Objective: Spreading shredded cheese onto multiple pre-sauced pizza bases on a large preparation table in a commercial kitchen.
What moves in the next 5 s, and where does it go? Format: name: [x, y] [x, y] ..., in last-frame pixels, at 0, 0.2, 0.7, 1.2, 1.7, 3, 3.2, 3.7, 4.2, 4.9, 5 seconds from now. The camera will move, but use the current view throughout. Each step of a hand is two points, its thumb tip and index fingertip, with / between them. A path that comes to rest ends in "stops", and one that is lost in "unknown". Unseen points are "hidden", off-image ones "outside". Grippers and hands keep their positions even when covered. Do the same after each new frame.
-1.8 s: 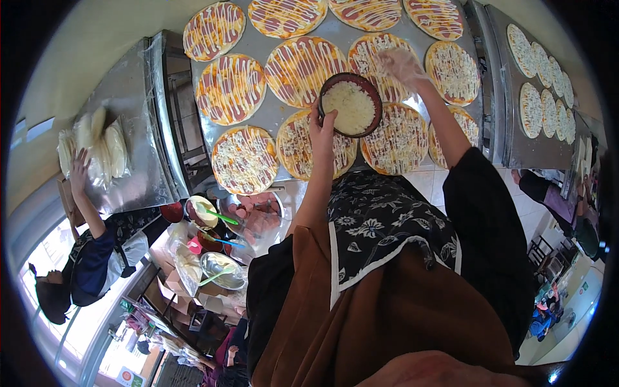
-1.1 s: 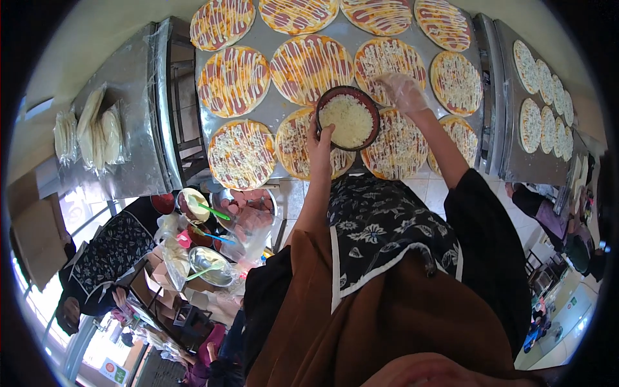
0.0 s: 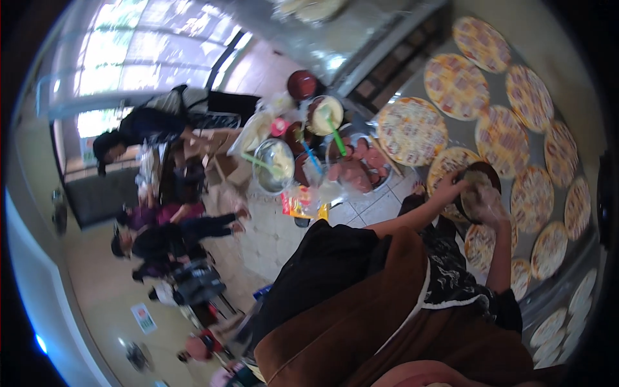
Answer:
dark red bowl of shredded cheese: [480, 191] [461, 194] [439, 238] [460, 293] [454, 235] [462, 211] [469, 214] [505, 223] [501, 205] stops
left hand: [466, 182]/[464, 171] [447, 187]/[448, 172] [425, 241]/[427, 219] [447, 293]/[451, 276] [435, 244]/[440, 240] [444, 219]/[447, 211] [455, 217]/[455, 208] [498, 221]/[499, 208] [492, 200]/[489, 188] [496, 196]/[496, 184] [494, 196]/[495, 186]
right hand: [472, 201]/[475, 189] [455, 205]/[458, 194] [440, 232]/[441, 227] [462, 300]/[462, 293] [522, 243]/[520, 232] [549, 216]/[549, 210] [538, 212]/[538, 206] [510, 236]/[514, 230] [532, 213]/[532, 209] [495, 214]/[499, 210] [501, 214]/[504, 211]

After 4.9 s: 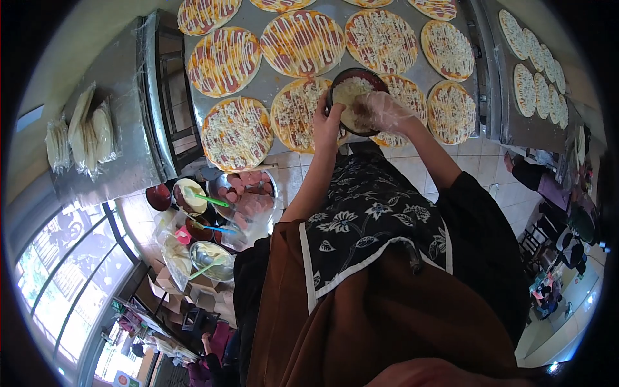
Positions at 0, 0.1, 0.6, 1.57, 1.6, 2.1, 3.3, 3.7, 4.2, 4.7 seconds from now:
dark red bowl of shredded cheese: [357, 101] [355, 102] [344, 104] [305, 97] [296, 98] [243, 125] [262, 98] [275, 101] [247, 115] [251, 124]
left hand: [340, 107]/[331, 94] [339, 109]/[332, 97] [326, 113]/[317, 103] [273, 102]/[279, 99] [266, 103]/[271, 99] [216, 129]/[223, 120] [240, 100]/[243, 98] [246, 101]/[251, 99] [219, 119]/[226, 113] [221, 130]/[228, 125]
right hand: [361, 118]/[361, 108] [365, 112]/[366, 104] [409, 45]/[402, 39] [304, 71]/[299, 70] [302, 57]/[298, 56] [264, 23]/[261, 22] [279, 99]/[274, 91] [275, 123]/[274, 111] [264, 29]/[263, 29] [269, 68]/[268, 66]

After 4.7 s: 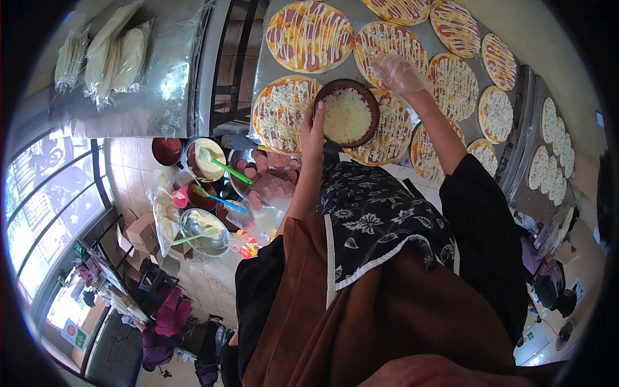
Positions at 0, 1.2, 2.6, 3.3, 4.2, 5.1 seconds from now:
dark red bowl of shredded cheese: [346, 113] [386, 99] [379, 93] [416, 85] [454, 122] [446, 136]
left hand: [318, 106]/[313, 102] [364, 84]/[357, 83] [358, 80]/[359, 83] [405, 65]/[389, 66] [457, 103]/[442, 104] [441, 127]/[431, 120]
right hand: [374, 68]/[371, 65] [382, 110]/[380, 100] [420, 60]/[419, 57] [409, 79]/[404, 77] [469, 143]/[467, 141] [452, 153]/[447, 147]

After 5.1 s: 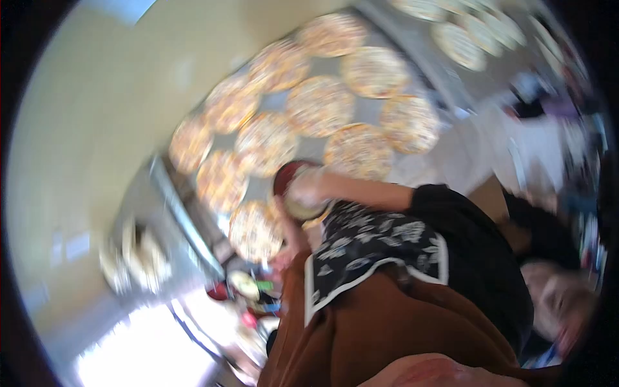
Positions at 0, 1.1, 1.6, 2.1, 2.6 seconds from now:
dark red bowl of shredded cheese: [302, 190] [266, 218] [328, 185] [398, 174] [404, 197]
left hand: [277, 200]/[287, 190] [241, 230]/[251, 220] [298, 188]/[309, 179] [380, 171]/[385, 169] [385, 203]/[388, 193]
right hand: [314, 196]/[313, 193] [266, 227]/[258, 217] [324, 194]/[317, 180] [397, 180]/[389, 166] [392, 200]/[383, 190]

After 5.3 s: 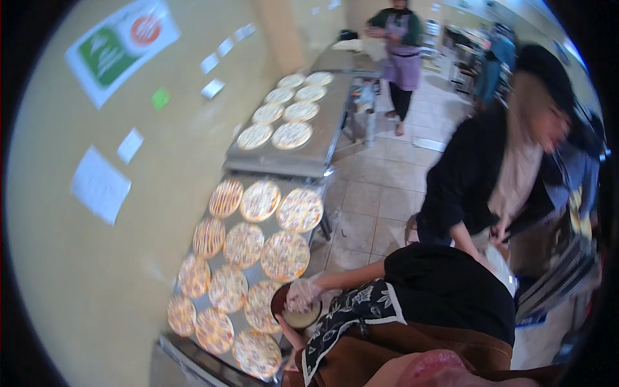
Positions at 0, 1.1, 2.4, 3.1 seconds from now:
dark red bowl of shredded cheese: [296, 306] [243, 353] [236, 377] [222, 359]
left hand: [276, 320]/[287, 309] outside [234, 385]/outside [217, 374]/[226, 370]
right hand: [301, 312]/[292, 310] [190, 323]/[188, 323] [209, 360]/[208, 364] [232, 361]/[224, 361]

